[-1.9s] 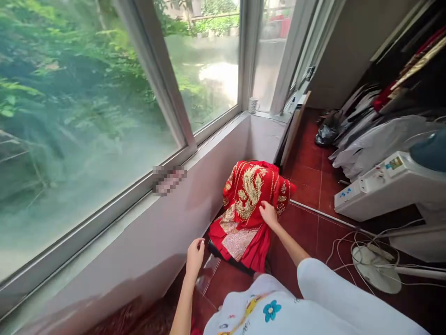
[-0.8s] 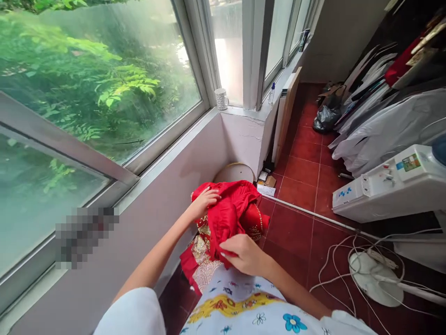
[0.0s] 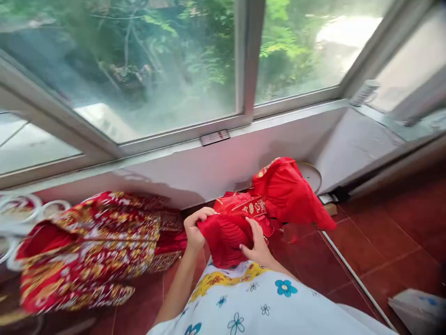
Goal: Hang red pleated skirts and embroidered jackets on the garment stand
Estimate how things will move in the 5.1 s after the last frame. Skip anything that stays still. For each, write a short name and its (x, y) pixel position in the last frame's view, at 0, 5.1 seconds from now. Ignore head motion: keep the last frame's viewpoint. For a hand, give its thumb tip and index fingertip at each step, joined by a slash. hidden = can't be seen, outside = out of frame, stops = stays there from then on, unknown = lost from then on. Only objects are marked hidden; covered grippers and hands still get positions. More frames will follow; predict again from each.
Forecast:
red pleated skirt with gold embroidery: (244, 219) (39, 249)
right hand: (244, 239)/(247, 217) outside

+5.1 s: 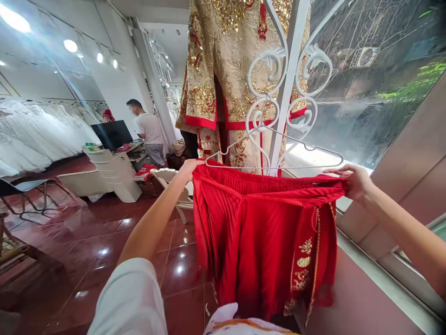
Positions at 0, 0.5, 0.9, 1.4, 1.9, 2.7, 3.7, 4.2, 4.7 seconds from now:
red pleated skirt with gold embroidery: (265, 242) (262, 231) (268, 237) (271, 231) (270, 225) (260, 223) (265, 224) (266, 223) (265, 215)
white wire hanger: (273, 149) (271, 150) (273, 153) (277, 154) (273, 153) (257, 153) (262, 150) (257, 152) (256, 150)
left hand: (210, 161)/(208, 161) (202, 141)/(197, 141) (228, 168)/(221, 177) (297, 176)/(301, 164) (293, 177)/(299, 171) (282, 179)/(288, 171) (218, 169)/(213, 167) (201, 143)/(202, 150) (201, 131)/(199, 144)
right hand: (334, 168)/(318, 174) (331, 153)/(323, 163) (328, 153)/(324, 168) (343, 150)/(324, 166) (348, 157)/(348, 161) (305, 185)/(299, 174) (237, 140)/(233, 135) (226, 147)/(229, 147) (227, 144)/(227, 142)

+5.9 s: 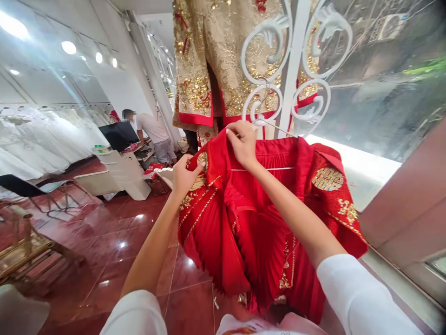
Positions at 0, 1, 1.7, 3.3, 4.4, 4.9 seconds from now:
red pleated skirt with gold embroidery: (261, 223) (256, 213) (254, 211) (256, 225) (262, 221) (262, 227)
left hand: (202, 163)/(196, 161) (287, 173)/(290, 174) (295, 171)/(292, 174) (293, 173)/(290, 177) (227, 139)/(217, 151) (280, 166)/(282, 170)
right hand: (227, 130)/(221, 132) (350, 156)/(344, 163) (305, 149)/(307, 154) (308, 141)/(301, 143) (288, 152)/(290, 138) (293, 160)/(292, 140)

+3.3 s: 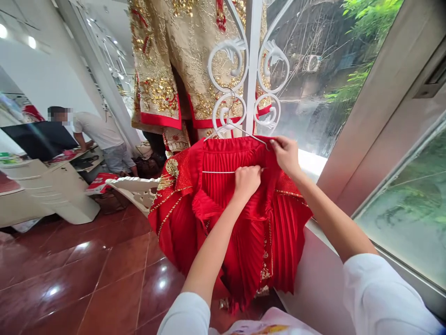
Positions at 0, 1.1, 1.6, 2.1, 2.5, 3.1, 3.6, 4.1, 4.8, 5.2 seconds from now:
red pleated skirt with gold embroidery: (233, 221) (238, 217) (238, 222) (235, 218) (237, 215) (235, 208) (236, 199) stops
left hand: (260, 170)/(258, 175) (199, 142)/(189, 154) (249, 165)/(251, 169) (248, 163)/(241, 174) (214, 174)/(209, 170) (178, 222)/(178, 232) (226, 214)/(223, 221) (225, 226)/(221, 223) (232, 239)/(234, 239) (233, 246)/(236, 249)
right hand: (269, 143)/(264, 145) (254, 152)/(255, 141) (259, 159)/(257, 142) (245, 186)/(240, 188) (252, 189)/(253, 195) (267, 226)/(272, 223) (240, 220)/(243, 236) (248, 219)/(255, 237) (235, 236)/(237, 239) (236, 242)/(233, 245)

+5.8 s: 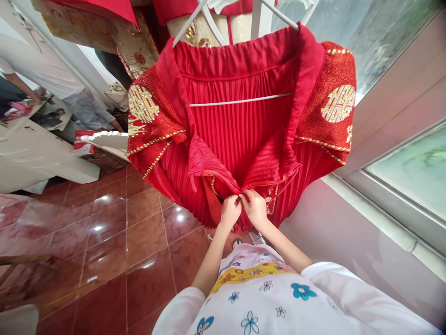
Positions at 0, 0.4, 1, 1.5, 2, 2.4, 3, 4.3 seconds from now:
left hand: (240, 199)/(240, 205) (239, 200)/(239, 205) (238, 197)/(241, 196) (241, 196)/(242, 195) (239, 193)/(240, 192) (236, 185)/(237, 185) stops
right hand: (242, 194)/(239, 193) (242, 194)/(240, 194) (239, 192)/(239, 200) (242, 188)/(243, 193) (240, 182)/(240, 190) (239, 179)/(238, 187) (232, 175)/(230, 183) (234, 170)/(229, 179)

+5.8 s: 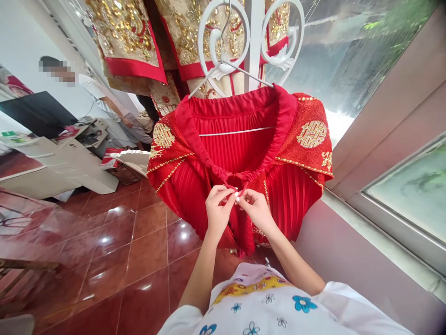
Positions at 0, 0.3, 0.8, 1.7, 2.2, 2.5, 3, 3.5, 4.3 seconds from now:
left hand: (235, 193)/(236, 191) (230, 190)/(221, 182) (227, 194)/(220, 187) (231, 187)/(239, 187) (187, 158)/(185, 168) (193, 160)/(194, 164) (232, 168)/(225, 164) (231, 172)/(229, 171) (203, 158)/(204, 158)
right hand: (237, 198)/(239, 201) (236, 200)/(238, 205) (234, 199)/(235, 203) (235, 199)/(236, 202) (274, 169)/(269, 174) (271, 163)/(267, 166) (246, 163)/(247, 158) (250, 165)/(246, 170) (261, 150)/(255, 155)

